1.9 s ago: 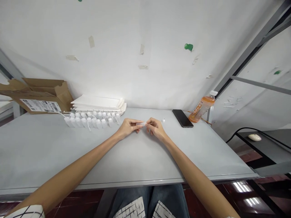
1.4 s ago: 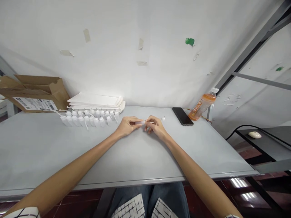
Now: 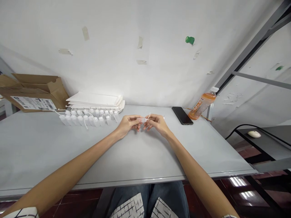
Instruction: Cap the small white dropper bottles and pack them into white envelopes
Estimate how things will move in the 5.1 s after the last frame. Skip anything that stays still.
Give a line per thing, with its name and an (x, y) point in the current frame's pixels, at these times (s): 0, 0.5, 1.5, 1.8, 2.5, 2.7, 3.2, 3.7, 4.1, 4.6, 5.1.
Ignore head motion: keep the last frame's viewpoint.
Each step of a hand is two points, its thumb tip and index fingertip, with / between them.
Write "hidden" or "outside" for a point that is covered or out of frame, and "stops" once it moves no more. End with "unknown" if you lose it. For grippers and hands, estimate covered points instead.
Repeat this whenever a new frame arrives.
small white bottle cap: (164, 117) hidden hidden hidden (151, 117) (148, 121) (146, 122) stops
left hand: (144, 120)/(144, 119) (144, 121)/(144, 118) (141, 122)/(141, 120) (140, 123)/(139, 120) (142, 126)/(145, 124) (143, 125)/(145, 122) stops
right hand: (145, 120)/(145, 120) (145, 120)/(144, 120) (152, 112)/(152, 115) (163, 115)/(165, 114) (150, 118)/(151, 118) (148, 122)/(147, 121) (147, 122)/(146, 122) (145, 122)/(146, 124) (144, 120)/(148, 127) (144, 122)/(146, 123) (144, 122)/(146, 124)

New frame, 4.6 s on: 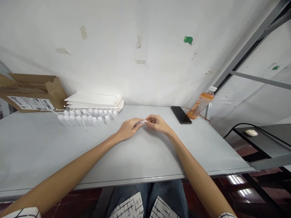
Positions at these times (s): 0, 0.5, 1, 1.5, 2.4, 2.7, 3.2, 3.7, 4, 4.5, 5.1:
right hand: (143, 122)/(145, 123) (143, 122)/(145, 123) (143, 119)/(148, 127) (142, 120)/(147, 127) (143, 119)/(148, 127) (143, 120)/(147, 127) (142, 117)/(148, 126) (142, 119)/(148, 126) (143, 116)/(148, 125) (142, 119)/(143, 121) (146, 115)/(146, 118)

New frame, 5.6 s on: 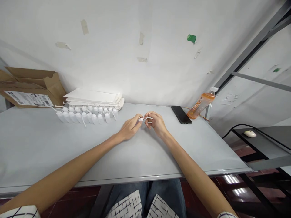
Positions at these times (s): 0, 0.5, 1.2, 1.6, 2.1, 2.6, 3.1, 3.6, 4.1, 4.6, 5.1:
small white dropper bottle: (140, 120) (140, 120) (139, 122) (138, 123) (138, 122) (138, 123) (138, 123) (137, 124) (138, 124) (137, 125) (137, 127)
left hand: (142, 121)/(142, 121) (142, 120)/(143, 122) (142, 122)/(141, 126) (141, 122)/(141, 127) (141, 122)/(140, 127) (141, 123)/(141, 127) (141, 123)/(140, 128) (140, 124)/(139, 127) (140, 124)/(139, 128) stops
right hand: (147, 114)/(147, 117) (147, 113)/(147, 117) (145, 120)/(146, 123) (144, 120)/(146, 124) (144, 120)/(146, 124) (144, 121)/(146, 125) (145, 121)/(145, 125) (144, 122)/(143, 126) (143, 123)/(143, 127) (142, 123)/(142, 128) (142, 126)/(143, 130)

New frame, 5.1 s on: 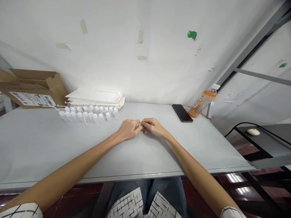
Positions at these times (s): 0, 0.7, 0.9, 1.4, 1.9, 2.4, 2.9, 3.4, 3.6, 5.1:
right hand: (143, 124)/(144, 129) (142, 126)/(144, 131) (142, 124)/(142, 128) (144, 118)/(142, 121) (144, 118)/(144, 117) (141, 119)/(142, 121) (141, 119)/(142, 120) (142, 119)/(142, 121) (142, 120)/(142, 120) (143, 123)/(142, 121)

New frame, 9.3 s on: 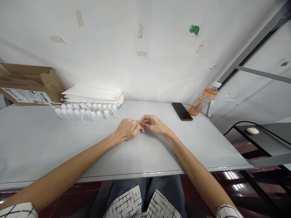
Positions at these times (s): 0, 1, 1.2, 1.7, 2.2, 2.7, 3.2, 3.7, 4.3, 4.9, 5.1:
small white dropper bottle: (138, 126) (138, 121) (137, 121) (137, 119) (138, 118) (140, 119) (113, 114) (112, 118) stops
small white bottle cap: hidden hidden hidden (138, 118) (142, 116) (140, 115) (112, 110) (111, 114) stops
white envelope: (90, 91) (90, 91) (90, 91) (90, 91) (90, 91) (90, 91) (90, 91) (90, 91) (94, 93) (95, 76) (123, 78)
left hand: (138, 125)/(134, 131) (137, 121)/(134, 128) (136, 120)/(134, 127) (136, 118)/(136, 123) (141, 118)/(144, 118) (131, 108)/(134, 105) (95, 86)/(100, 90) (89, 84)/(95, 87) (76, 80)/(86, 85) (88, 83)/(98, 90) (120, 104)/(123, 110)
right hand: (141, 126)/(141, 125) (140, 124)/(139, 121) (140, 119)/(140, 119) (140, 117)/(140, 120) (140, 116)/(141, 116) (138, 115)/(138, 114) (115, 119)/(113, 112) (111, 117)/(115, 107) (110, 100)/(109, 97) (120, 83)/(119, 85) (145, 89)/(143, 90)

